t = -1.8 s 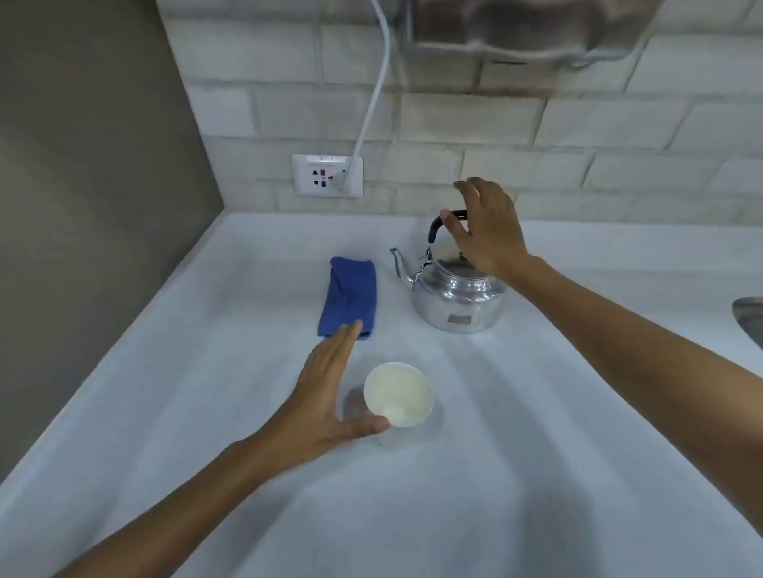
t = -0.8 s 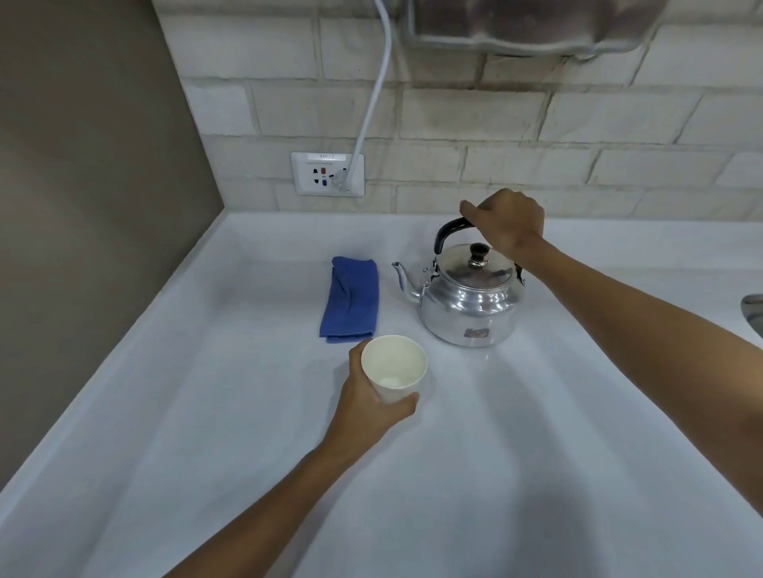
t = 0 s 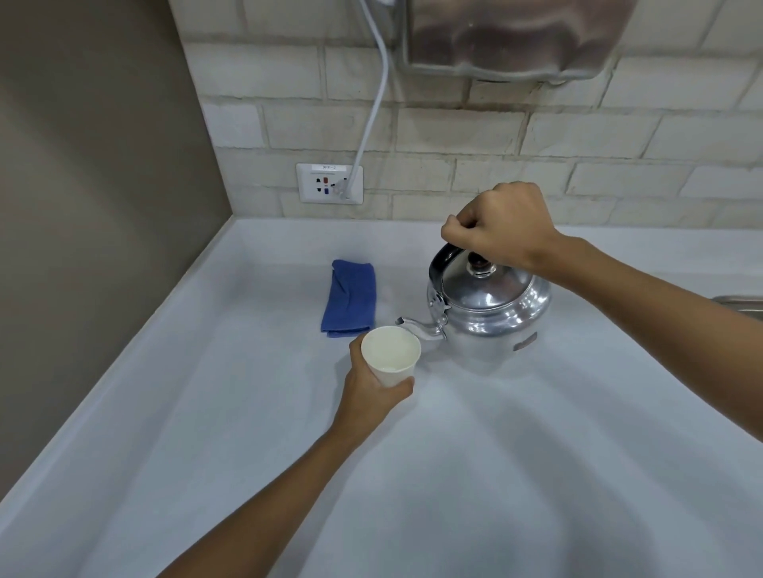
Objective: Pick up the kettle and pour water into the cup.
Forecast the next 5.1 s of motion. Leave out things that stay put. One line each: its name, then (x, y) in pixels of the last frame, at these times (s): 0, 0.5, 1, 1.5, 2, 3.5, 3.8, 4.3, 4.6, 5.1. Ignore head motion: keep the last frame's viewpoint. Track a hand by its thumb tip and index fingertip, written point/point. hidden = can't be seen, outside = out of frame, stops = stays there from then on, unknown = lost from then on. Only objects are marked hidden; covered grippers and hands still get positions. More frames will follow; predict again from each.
silver kettle with black handle: (489, 312) (495, 302) (489, 295) (495, 291) (502, 284) (516, 280) (518, 279) (516, 279) (507, 290) (489, 314)
right hand: (458, 218)/(494, 229) (452, 217)/(492, 225) (439, 210)/(480, 224) (439, 207)/(481, 219) (445, 202)/(488, 214) (455, 197)/(498, 210) (457, 195)/(501, 208) (454, 194)/(497, 209) (454, 204)/(498, 219) (471, 209)/(503, 230)

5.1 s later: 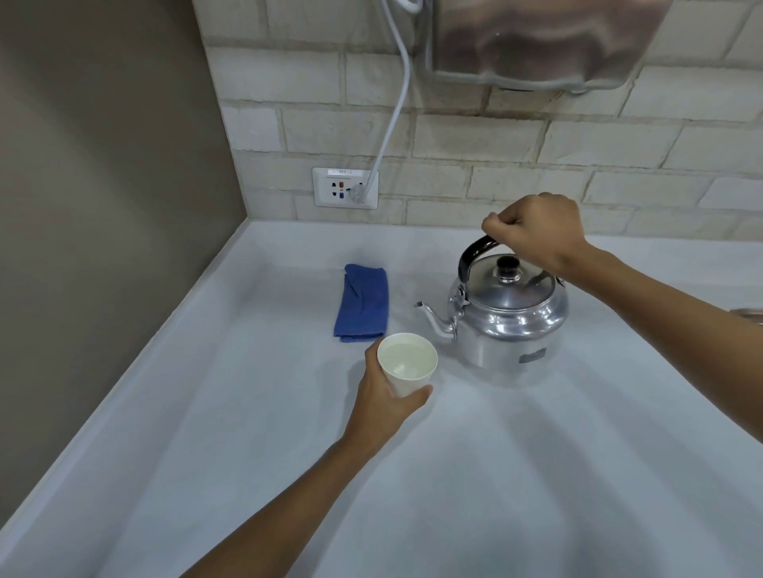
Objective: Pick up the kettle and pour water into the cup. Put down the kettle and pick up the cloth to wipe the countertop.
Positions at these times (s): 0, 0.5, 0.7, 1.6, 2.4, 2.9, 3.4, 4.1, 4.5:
silver kettle with black handle: (508, 324) (473, 298) (469, 293) stops
folded blue cloth: (362, 303) (362, 303) (362, 303) (362, 303) (366, 307) (379, 343) (387, 342) (330, 415) (315, 448)
left hand: (433, 392)/(392, 342) (432, 392)/(393, 341) (433, 393)/(394, 342) (336, 391)/(329, 343) (372, 283)/(356, 265) (393, 336)/(399, 309) (399, 348)/(411, 314) (341, 394)/(332, 360) (329, 420)/(311, 383)
right hand: (492, 217)/(525, 239) (476, 210)/(497, 229) (470, 209)/(489, 227) (465, 298)/(482, 279) (455, 385)/(476, 352) (456, 387)/(474, 352) stops

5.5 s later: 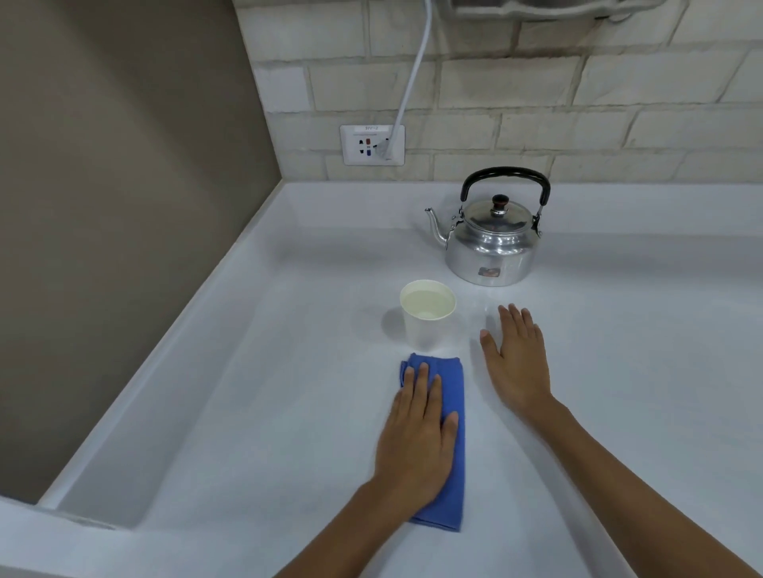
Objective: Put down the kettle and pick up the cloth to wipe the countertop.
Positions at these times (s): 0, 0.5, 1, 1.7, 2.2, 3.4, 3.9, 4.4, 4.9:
folded blue cloth: (434, 441) (425, 437) (551, 391) (536, 342) (487, 334) (575, 375) (492, 429) (417, 438) (419, 439)
left hand: (451, 406)/(434, 361) (378, 362)/(356, 330) (381, 362)/(357, 330) (384, 365)/(359, 334) (381, 364)/(358, 328) (382, 362)/(359, 330) (380, 363)/(357, 329) (379, 361)/(355, 328) (462, 444)/(438, 404)
right hand: (488, 330)/(505, 304) (392, 408)/(422, 364) (542, 367)/(552, 330) (525, 321)/(539, 290) (471, 319)/(470, 287) (563, 356)/(568, 321) (491, 412)/(484, 372) (402, 411)/(396, 401) (482, 348)/(493, 320)

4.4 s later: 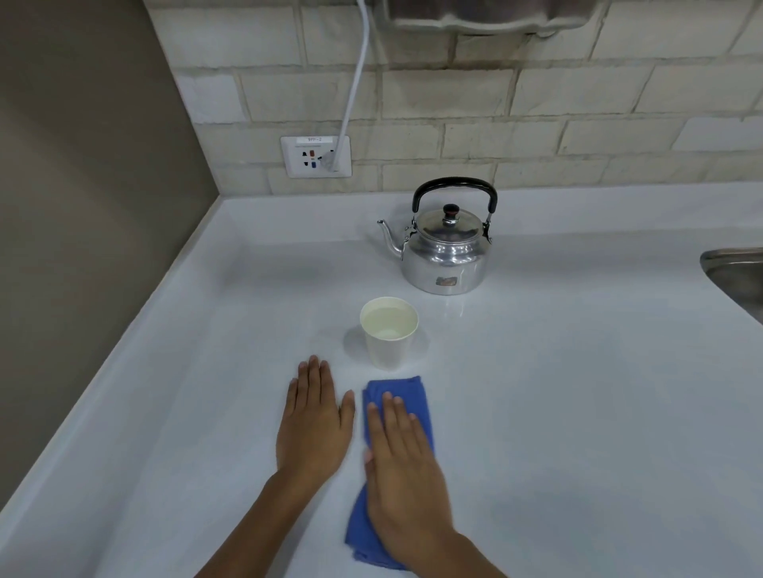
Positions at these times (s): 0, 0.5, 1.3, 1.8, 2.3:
folded blue cloth: (392, 471) (394, 470) (349, 335) (337, 312) (347, 283)
left hand: (344, 386)/(315, 353) (438, 467)/(409, 425) (355, 321)/(347, 295) (343, 300)/(335, 275) (356, 273)/(349, 253)
right hand: (373, 443)/(366, 428) (447, 361)/(455, 331) (445, 349)/(457, 317) stops

